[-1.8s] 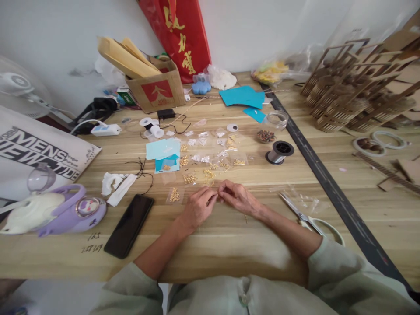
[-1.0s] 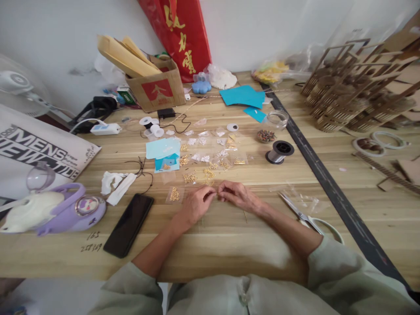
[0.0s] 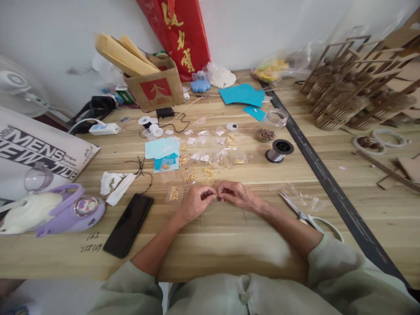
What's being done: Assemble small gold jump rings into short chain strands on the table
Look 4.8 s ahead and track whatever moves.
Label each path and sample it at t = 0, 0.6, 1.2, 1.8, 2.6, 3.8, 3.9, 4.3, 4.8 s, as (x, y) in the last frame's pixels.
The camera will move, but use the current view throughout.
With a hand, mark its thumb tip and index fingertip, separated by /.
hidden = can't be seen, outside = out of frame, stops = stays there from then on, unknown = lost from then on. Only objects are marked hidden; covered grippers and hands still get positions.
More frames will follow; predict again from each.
left hand: (216, 196)/(217, 198) (215, 196)/(218, 199) (216, 196)/(218, 199) (218, 195)/(217, 197) (215, 193)/(213, 196) (210, 201)/(209, 205) (209, 203)/(209, 206) (206, 209)/(207, 212) (202, 213)/(204, 214)
right hand: (220, 196)/(220, 199) (220, 195)/(220, 197) (221, 193)/(221, 195) (219, 192)/(220, 194) (221, 194)/(218, 194) (222, 196)/(220, 200) (223, 198)/(222, 201) (227, 191)/(225, 190) (230, 186)/(226, 188)

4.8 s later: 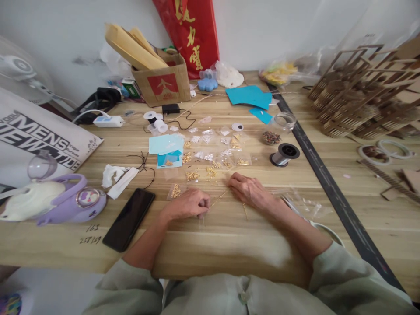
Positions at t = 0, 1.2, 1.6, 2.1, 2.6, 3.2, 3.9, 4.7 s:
thin gold chain strand: (221, 195) (222, 194) (223, 193) (223, 192) (222, 193) (224, 192) (226, 187) (232, 185)
left hand: (204, 211)/(206, 213) (208, 212)/(205, 215) (205, 213)/(204, 217) (205, 216)/(205, 219) (203, 216)/(206, 218) (204, 219)/(207, 221) (213, 197)/(213, 201) (216, 194)/(216, 196)
right hand: (234, 187)/(229, 188) (240, 186)/(241, 183) (240, 183)/(240, 185) (236, 184)/(237, 186) (231, 186)/(230, 188) (232, 185)/(233, 187) (247, 202)/(246, 205) (252, 213)/(250, 217)

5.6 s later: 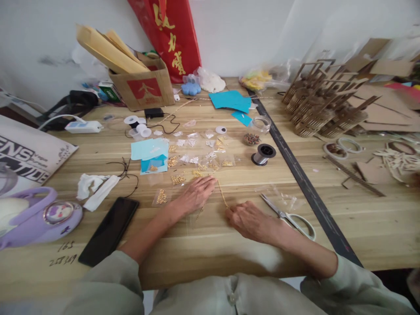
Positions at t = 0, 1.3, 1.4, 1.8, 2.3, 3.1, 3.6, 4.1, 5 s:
thin gold chain strand: (219, 184) (215, 181) (213, 180) (212, 179) (211, 180) (210, 180) (210, 180) (212, 187) (212, 186)
left hand: (210, 192)/(218, 184) (206, 187)/(207, 190) (205, 187)/(207, 191) (206, 191)/(204, 194) (204, 187)/(206, 189) unknown
right hand: (238, 219)/(235, 223) (217, 233)/(219, 244) (212, 208)/(210, 217) (186, 211)/(182, 212) outside (148, 191)/(146, 196) (215, 186)/(218, 186) (214, 189)/(214, 191) (213, 188)/(214, 190)

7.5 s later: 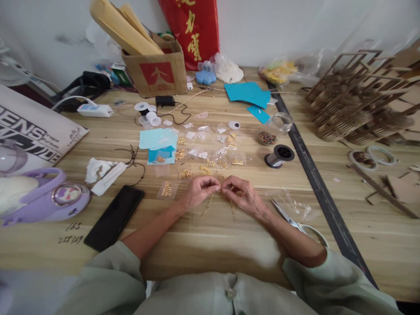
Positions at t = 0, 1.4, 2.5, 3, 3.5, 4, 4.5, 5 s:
thin gold chain strand: (220, 186) (214, 192) (216, 192) (216, 192) (217, 188) (219, 182) stops
left hand: (222, 188)/(220, 190) (203, 229)/(207, 214) (201, 231)/(207, 219) (200, 228)/(207, 220) (210, 200)/(211, 203) (213, 189)/(214, 190) (214, 190)/(213, 192) (211, 186)/(211, 188)
right hand: (223, 190)/(223, 192) (221, 201)/(213, 202) (221, 200)/(221, 205) (221, 201)/(220, 204) (222, 198)/(219, 200) (228, 187)/(226, 188) (227, 188)/(223, 190) (226, 188)/(222, 188)

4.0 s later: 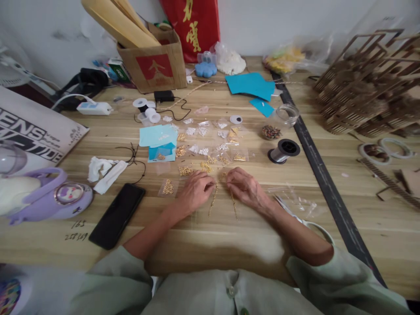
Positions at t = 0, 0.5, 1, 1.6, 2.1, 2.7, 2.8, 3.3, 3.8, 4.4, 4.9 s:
left hand: (214, 186)/(215, 188) (215, 188)/(214, 190) (212, 184)/(213, 185) (217, 183)/(217, 185) (218, 178)/(219, 181) (222, 179)/(219, 182) (223, 180)/(220, 182) (221, 181)/(221, 183) stops

